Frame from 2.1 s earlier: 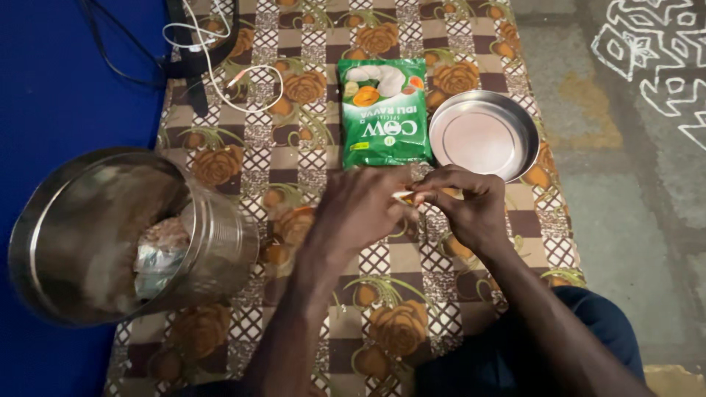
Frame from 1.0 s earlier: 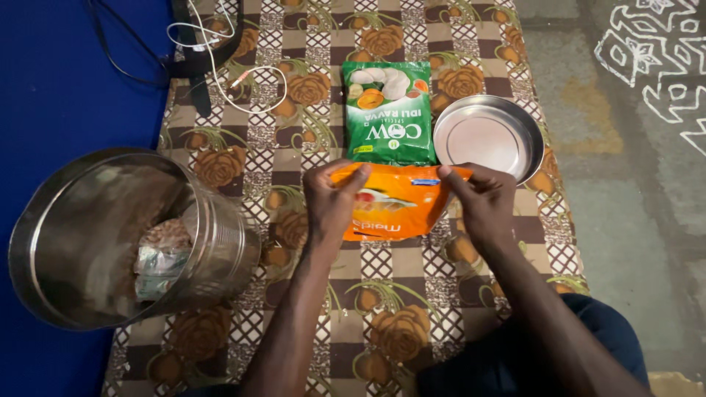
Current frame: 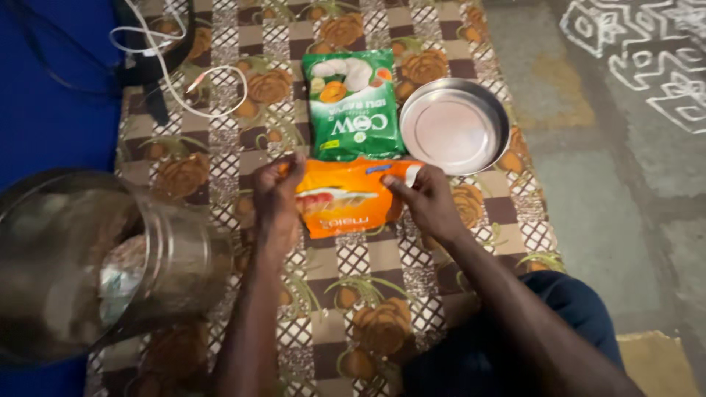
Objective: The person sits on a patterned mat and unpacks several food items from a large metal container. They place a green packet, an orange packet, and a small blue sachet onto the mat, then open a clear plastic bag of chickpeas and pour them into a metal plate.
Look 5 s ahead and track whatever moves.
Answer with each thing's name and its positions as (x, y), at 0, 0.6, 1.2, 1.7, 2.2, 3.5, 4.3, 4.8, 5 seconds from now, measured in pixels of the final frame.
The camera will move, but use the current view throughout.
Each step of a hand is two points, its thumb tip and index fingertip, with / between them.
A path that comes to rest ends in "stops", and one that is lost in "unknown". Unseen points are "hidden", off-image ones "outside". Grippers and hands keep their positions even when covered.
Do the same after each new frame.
orange maida flour packet: (349, 196) (370, 208) (355, 189) (341, 200) (354, 187) (368, 272) (408, 287) (408, 314) (411, 323)
left hand: (303, 152)/(315, 160) (341, 160)/(348, 162) (293, 155)/(307, 153) (262, 156)/(282, 169) (282, 157)/(291, 187) (346, 259)/(350, 254) (385, 286)/(381, 279) (358, 266)/(358, 289) (371, 279)/(373, 268)
right hand: (386, 181)/(381, 179) (395, 194)/(389, 184) (423, 160)/(412, 163) (389, 184)/(392, 192) (417, 165)/(415, 172) (406, 242)/(412, 266) (441, 283)/(430, 270) (448, 258)/(440, 284) (445, 259)/(438, 277)

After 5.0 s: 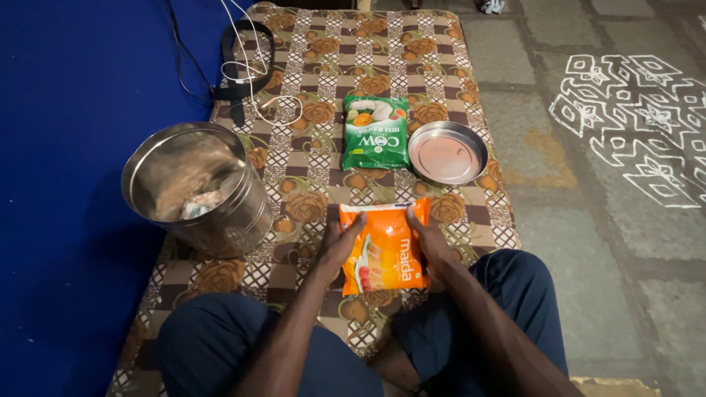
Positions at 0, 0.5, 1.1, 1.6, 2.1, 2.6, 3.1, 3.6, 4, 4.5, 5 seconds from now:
orange maida flour packet: (385, 247) (370, 235) (354, 196) (313, 134) (307, 128) stops
large steel container: (197, 189) (197, 189) (197, 189) (197, 189) (190, 184) (262, 194) (284, 204) (273, 182) (236, 166) (225, 168) (219, 169)
clear bag of yellowish food: hidden hidden hidden hidden hidden (265, 191) (263, 186) (272, 191) (319, 118) (369, 197) (368, 194)
left hand: (363, 215)/(365, 216) (325, 214)/(333, 223) (343, 210)/(334, 201) (312, 152)/(300, 150) (260, 142)/(254, 137) (308, 223)/(302, 198) (332, 259)/(332, 251) (311, 228)/(310, 215) (268, 199)/(274, 192) (272, 200)/(273, 178) (272, 198)/(270, 171)
right hand: (411, 211)/(407, 226) (405, 213)/(397, 226) (409, 215)/(402, 227) (380, 241)/(381, 242) (379, 245)/(381, 245) (378, 229)/(377, 226) (272, 215)/(275, 158) (284, 178)/(287, 174) (353, 70)/(349, 74) (395, 216)/(397, 179) (365, 207)/(374, 184)

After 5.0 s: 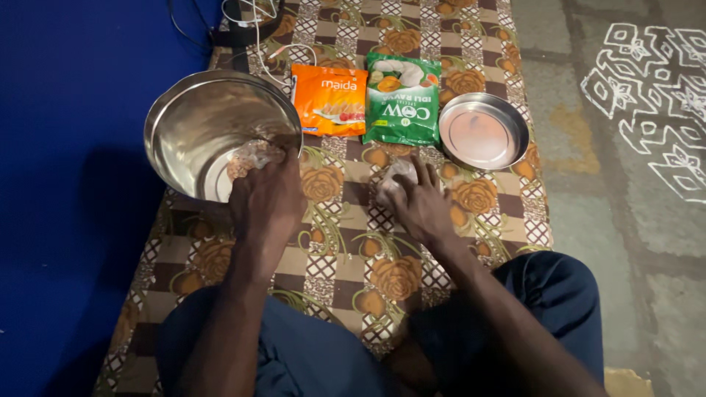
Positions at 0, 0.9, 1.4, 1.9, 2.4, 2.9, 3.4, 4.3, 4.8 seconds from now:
large steel container: (223, 139) (228, 142) (237, 143) (300, 189) (254, 158) (216, 151) stops
clear bag of yellowish food: (397, 181) (329, 138) (325, 157) stops
small blue-green sachet: (260, 160) (260, 160) (260, 160) (283, 210) (282, 125) (417, 223) (402, 219) stops
left hand: (293, 185)/(290, 150) (296, 176)/(293, 156) (308, 184)/(303, 153) (366, 251)/(367, 231) (318, 214)/(322, 204) (398, 205)/(397, 174) (394, 214)/(391, 208) (388, 200)/(384, 194) (389, 200)/(395, 192)
right hand: (391, 194)/(403, 168) (326, 158)/(351, 112) (337, 126)/(348, 91) (304, 215)/(311, 206) (289, 148)/(314, 116) (428, 232)/(417, 206) (412, 207)/(409, 203) (413, 209)/(407, 197) (422, 202)/(418, 203)

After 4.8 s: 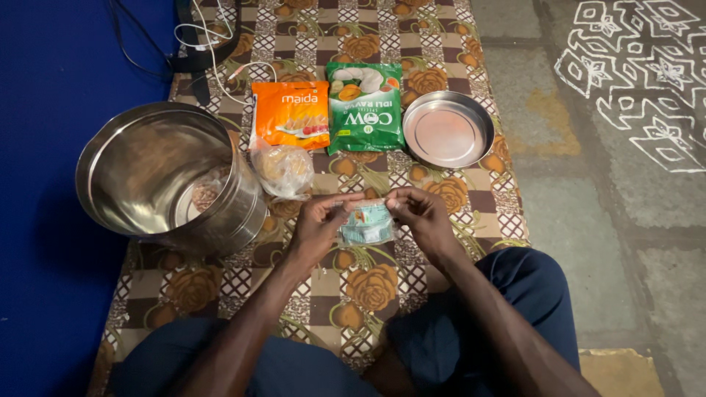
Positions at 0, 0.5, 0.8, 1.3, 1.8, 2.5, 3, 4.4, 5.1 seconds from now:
small blue-green sachet: (366, 222) (369, 212) (377, 208) (359, 209) (372, 234) (359, 205) (367, 221) (367, 220) (366, 230)
left hand: (354, 206)/(361, 197) (344, 203)/(359, 197) (352, 202)/(367, 193) (332, 189)/(354, 180) (365, 214)/(366, 216) (332, 194)/(344, 193) (354, 210)/(360, 204) (362, 219)/(364, 215) (367, 226)/(362, 216)
right hand: (389, 204)/(386, 205) (400, 200)/(393, 200) (406, 198)/(401, 191) (387, 205)/(386, 199) (392, 205)/(388, 200) (382, 215)/(379, 200) (392, 202)/(387, 201) (382, 213)/(377, 208) (377, 220)/(376, 209)

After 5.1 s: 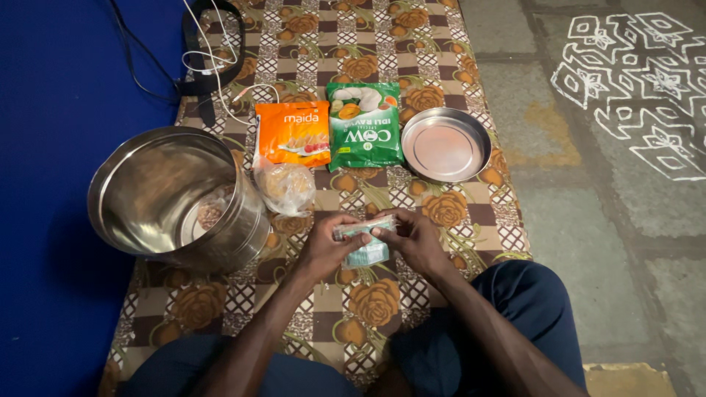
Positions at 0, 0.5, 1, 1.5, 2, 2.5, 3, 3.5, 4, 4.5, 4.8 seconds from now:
small blue-green sachet: (366, 241) (373, 232) (365, 236) (369, 218) (360, 221) (372, 225) (368, 226) (367, 214) (366, 219) (362, 226) (366, 228)
left hand: (366, 237)/(362, 228) (369, 243)/(363, 221) (358, 227)/(359, 223) (347, 212)/(352, 211) (360, 224)/(363, 219) (354, 220)/(357, 217) (346, 212)/(355, 227) (361, 234)/(349, 192) (355, 218)/(356, 202) (369, 238)/(358, 192) (368, 242)/(366, 197)
right hand: (376, 231)/(375, 220) (389, 220)/(390, 207) (381, 227)/(383, 211) (387, 224)/(384, 211) (381, 225)/(378, 214) (388, 219)/(386, 205) (393, 216)/(389, 208) (386, 228)/(382, 207) (379, 220)/(381, 227) (383, 223)/(381, 214) (387, 219)/(396, 210)

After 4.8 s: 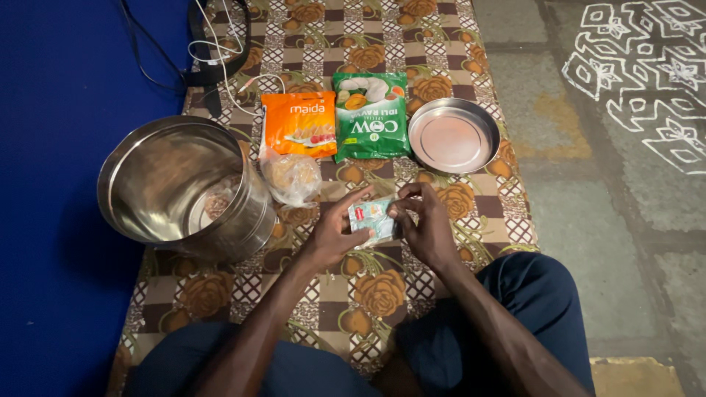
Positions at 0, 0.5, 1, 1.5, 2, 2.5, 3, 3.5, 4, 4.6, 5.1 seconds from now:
large steel container: (184, 189) (184, 189) (184, 189) (184, 189) (184, 189) (184, 189) (184, 189) (168, 184) (259, 197) (263, 201) (183, 177)
small blue-green sachet: (372, 221) (375, 221) (364, 213) (364, 211) (362, 219) (377, 226) (329, 124) (316, 108) stops
clear bag of brown chickpeas: (217, 204) (217, 204) (217, 204) (217, 204) (217, 204) (217, 204) (217, 204) (217, 204) (217, 204) (236, 198) (320, 164)
left hand: (374, 235)/(372, 190) (364, 222)/(353, 176) (345, 206)/(337, 178) (357, 208)/(361, 204) (349, 201)/(358, 204) (366, 227)/(363, 227) (318, 180)/(290, 152) (263, 163)/(240, 128) (330, 235)/(325, 207) (350, 248)/(347, 246) (257, 193)/(241, 149)
right hand: (393, 212)/(402, 202) (386, 214)/(397, 179) (393, 214)/(397, 200) (392, 206)/(398, 197) (395, 205)/(387, 205) (400, 201)/(393, 203) (387, 214)/(387, 216) (382, 226)/(377, 222) (354, 201)/(350, 194) (246, 206)/(243, 186) (351, 155)/(355, 144)

